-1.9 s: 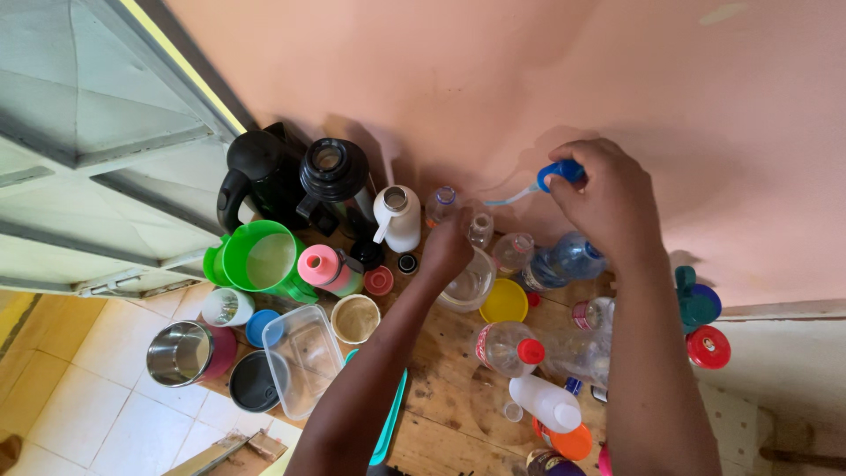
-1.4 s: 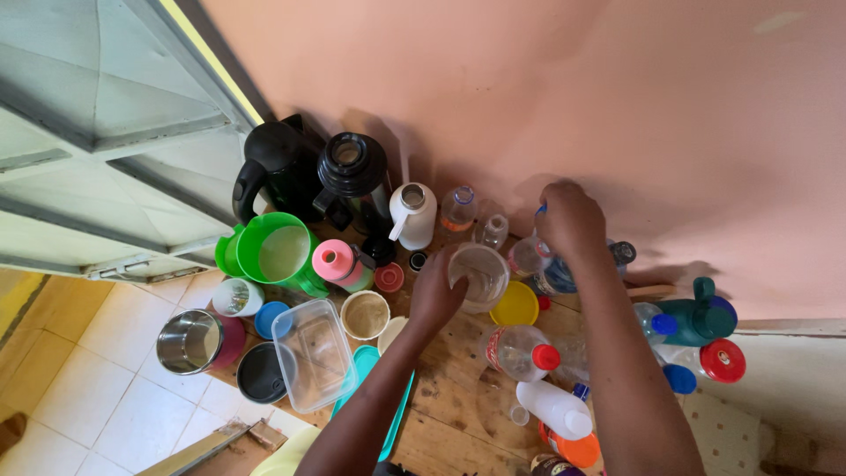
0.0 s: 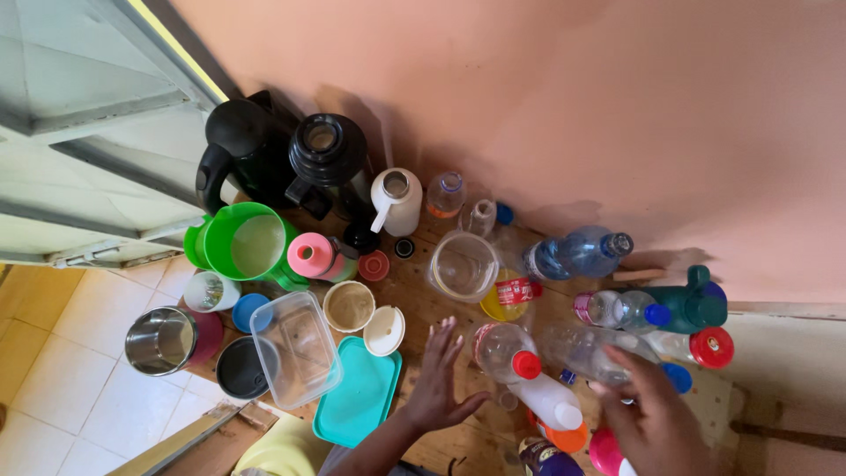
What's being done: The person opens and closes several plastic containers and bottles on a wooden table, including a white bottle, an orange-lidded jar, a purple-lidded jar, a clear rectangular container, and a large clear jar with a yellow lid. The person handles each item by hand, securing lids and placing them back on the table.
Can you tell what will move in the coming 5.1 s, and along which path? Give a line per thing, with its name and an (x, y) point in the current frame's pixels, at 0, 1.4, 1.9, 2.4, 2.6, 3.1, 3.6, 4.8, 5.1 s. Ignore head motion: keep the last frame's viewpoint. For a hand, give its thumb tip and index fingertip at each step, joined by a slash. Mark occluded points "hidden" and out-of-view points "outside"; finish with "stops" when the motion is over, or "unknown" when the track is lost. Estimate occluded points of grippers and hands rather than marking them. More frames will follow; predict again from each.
large Coca-Cola bottle with red cap: (504, 352) outside (704, 267) (634, 271) stops
small clear bottle with red label: (516, 288) (516, 288) (516, 288) (516, 288) (516, 288) (541, 318) (551, 330) (485, 413) (488, 404)
left hand: (483, 391)/(462, 340) (784, 366)/(838, 249) (677, 262)/(700, 224) (632, 270)/(651, 249) (540, 301)/(559, 290) (513, 329)/(535, 314) (506, 329)/(535, 314) (467, 391)/(442, 334) (473, 387)/(449, 329)
right hand: (594, 388)/(608, 344) outside (758, 260)/(795, 235) (671, 268)/(683, 244) (668, 272)/(688, 242) (613, 358)/(626, 341) (631, 409)/(634, 393) (519, 283)/(531, 274) (516, 288)/(528, 283)

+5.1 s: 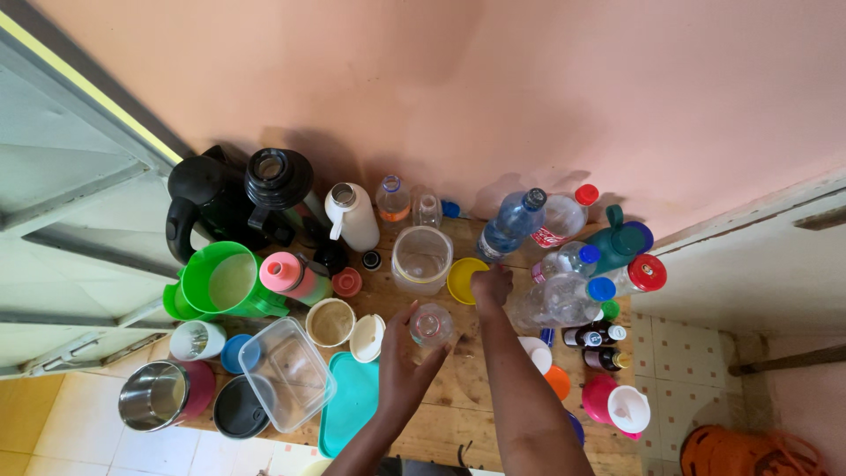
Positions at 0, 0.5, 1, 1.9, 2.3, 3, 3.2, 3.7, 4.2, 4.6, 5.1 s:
small clear bottle with red label: (430, 325) (423, 325) (409, 327) (386, 360) (354, 437) outside outside outside outside outside outside
small red bottle cap: hidden hidden hidden hidden (481, 361) (475, 375) (475, 370) (472, 379) (484, 382) (474, 383) (492, 378)
left hand: (447, 349)/(413, 304) (443, 349)/(408, 305) (432, 350)/(400, 308) (422, 366)/(390, 319) (414, 405)/(384, 347) (436, 416)/(418, 354) (450, 416)/(410, 346) (473, 431)/(444, 374) (485, 446)/(454, 382) (484, 450)/(454, 392) (488, 469)/(448, 395)
right hand: (483, 271)/(494, 264) (482, 274)/(491, 262) (480, 280)/(490, 265) (454, 311)/(460, 301) (479, 387)/(490, 351) (501, 364)/(479, 349) (486, 387)/(482, 346) (475, 407)/(471, 372) (501, 394)/(490, 370) (492, 393)/(479, 376) (510, 400)/(494, 376)

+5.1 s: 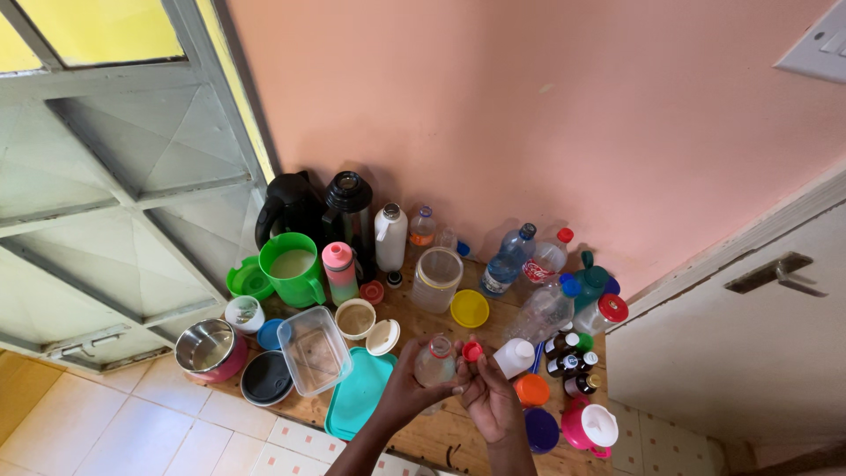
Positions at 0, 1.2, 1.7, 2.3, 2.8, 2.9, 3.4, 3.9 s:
small red bottle cap: (472, 350) (460, 321) (444, 323) (442, 332) stops
left hand: (460, 391)/(439, 339) (451, 371)/(438, 327) (456, 376)/(439, 325) (455, 374)/(440, 324) (455, 372)/(440, 323) (455, 371)/(439, 325) (459, 368)/(443, 329) (460, 364)/(443, 321)
right hand: (483, 360)/(474, 344) (463, 338)/(457, 310) (449, 335)/(434, 313) (449, 342)/(434, 324) (448, 344)/(435, 322) (447, 343)/(436, 321) (424, 334)/(460, 324) (459, 347)/(426, 315)

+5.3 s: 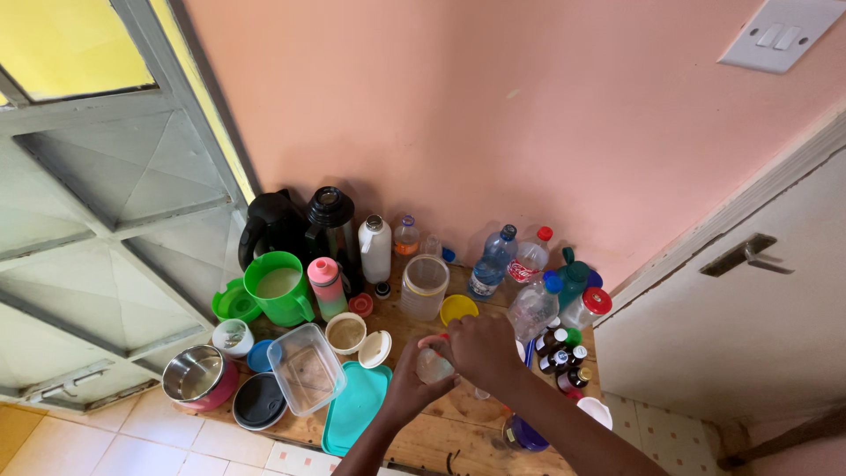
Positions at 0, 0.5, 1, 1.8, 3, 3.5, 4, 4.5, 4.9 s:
small clear bottle with red label: (434, 365) (434, 374) (433, 388) (439, 398) (429, 412) (439, 409) (430, 406) (434, 377) (462, 349)
small red bottle cap: (446, 338) (445, 361) (445, 378) (457, 376) (455, 397) (457, 405) (446, 395) (443, 362) (471, 334)
left hand: (457, 379)/(442, 340) (454, 391)/(438, 351) (444, 410)/(443, 362) (454, 419)/(465, 364) (444, 432)/(455, 386) (444, 435)/(454, 384) (440, 430)/(445, 380) (447, 391)/(438, 355) (475, 370)/(462, 325)
right hand: (428, 347)/(464, 342) (453, 377)/(440, 349) (449, 396)/(453, 365) (438, 386)/(458, 359) (443, 401)/(461, 384) (449, 409)/(463, 395) (432, 402)/(453, 391) (428, 359)/(452, 354) (460, 338)/(477, 331)

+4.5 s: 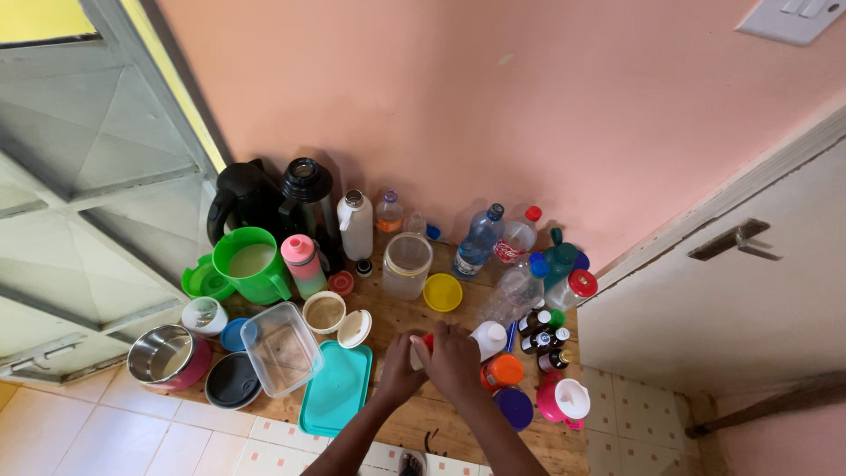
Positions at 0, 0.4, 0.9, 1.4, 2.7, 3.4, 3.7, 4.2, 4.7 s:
small clear bottle with red label: (419, 356) (448, 328) (454, 312) (458, 306) hidden (470, 318) stops
small red bottle cap: (428, 342) (457, 313) (461, 302) hidden hidden (480, 302) stops
left hand: (433, 369)/(423, 334) (461, 347)/(449, 303) (474, 331)/(465, 294) (477, 327)/(465, 286) (445, 323)/(430, 295) (431, 309)/(414, 278) (411, 279)/(389, 257) (345, 269)/(365, 267) (354, 281)/(373, 283)
right hand: (413, 339)/(437, 334) (447, 317)/(463, 310) (455, 308)/(469, 294) (468, 302)/(476, 292) (441, 315)/(450, 302) (429, 309)/(437, 304) (430, 279)/(435, 262) (405, 282)/(414, 256) (395, 284)/(403, 266)

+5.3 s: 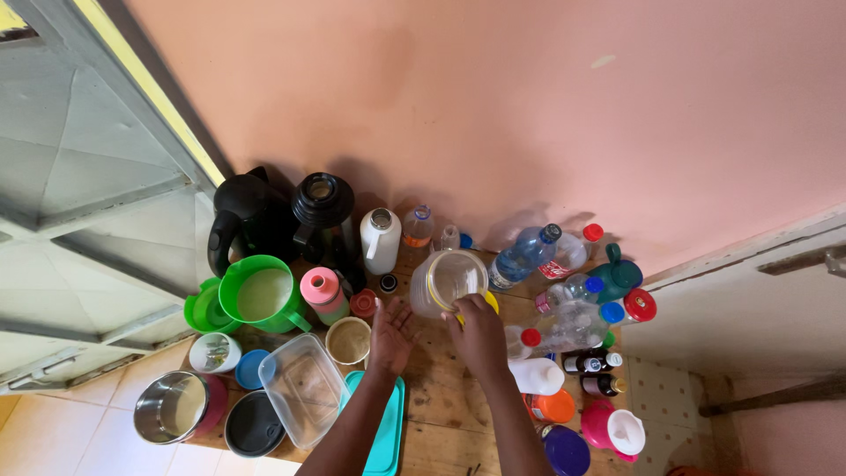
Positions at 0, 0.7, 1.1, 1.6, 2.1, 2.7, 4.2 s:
large clear plastic jar: (449, 283) (443, 314) (420, 322) (416, 317) (418, 317) (415, 323) (419, 315)
yellow jar lid: (485, 305) (485, 305) (485, 305) (480, 304) (480, 304) (478, 307) (483, 326)
left hand: (376, 303)/(399, 296) (367, 303)/(432, 295) (363, 317)/(414, 306) (358, 315)/(409, 303) (358, 314)/(410, 301) (356, 319)/(408, 304) (355, 326)/(410, 298)
right hand: (445, 315)/(455, 306) (444, 355)/(456, 339) (489, 278)/(488, 273) (454, 304)/(464, 298) (456, 312)/(463, 314) (460, 316)/(467, 313) (490, 333)/(501, 318)

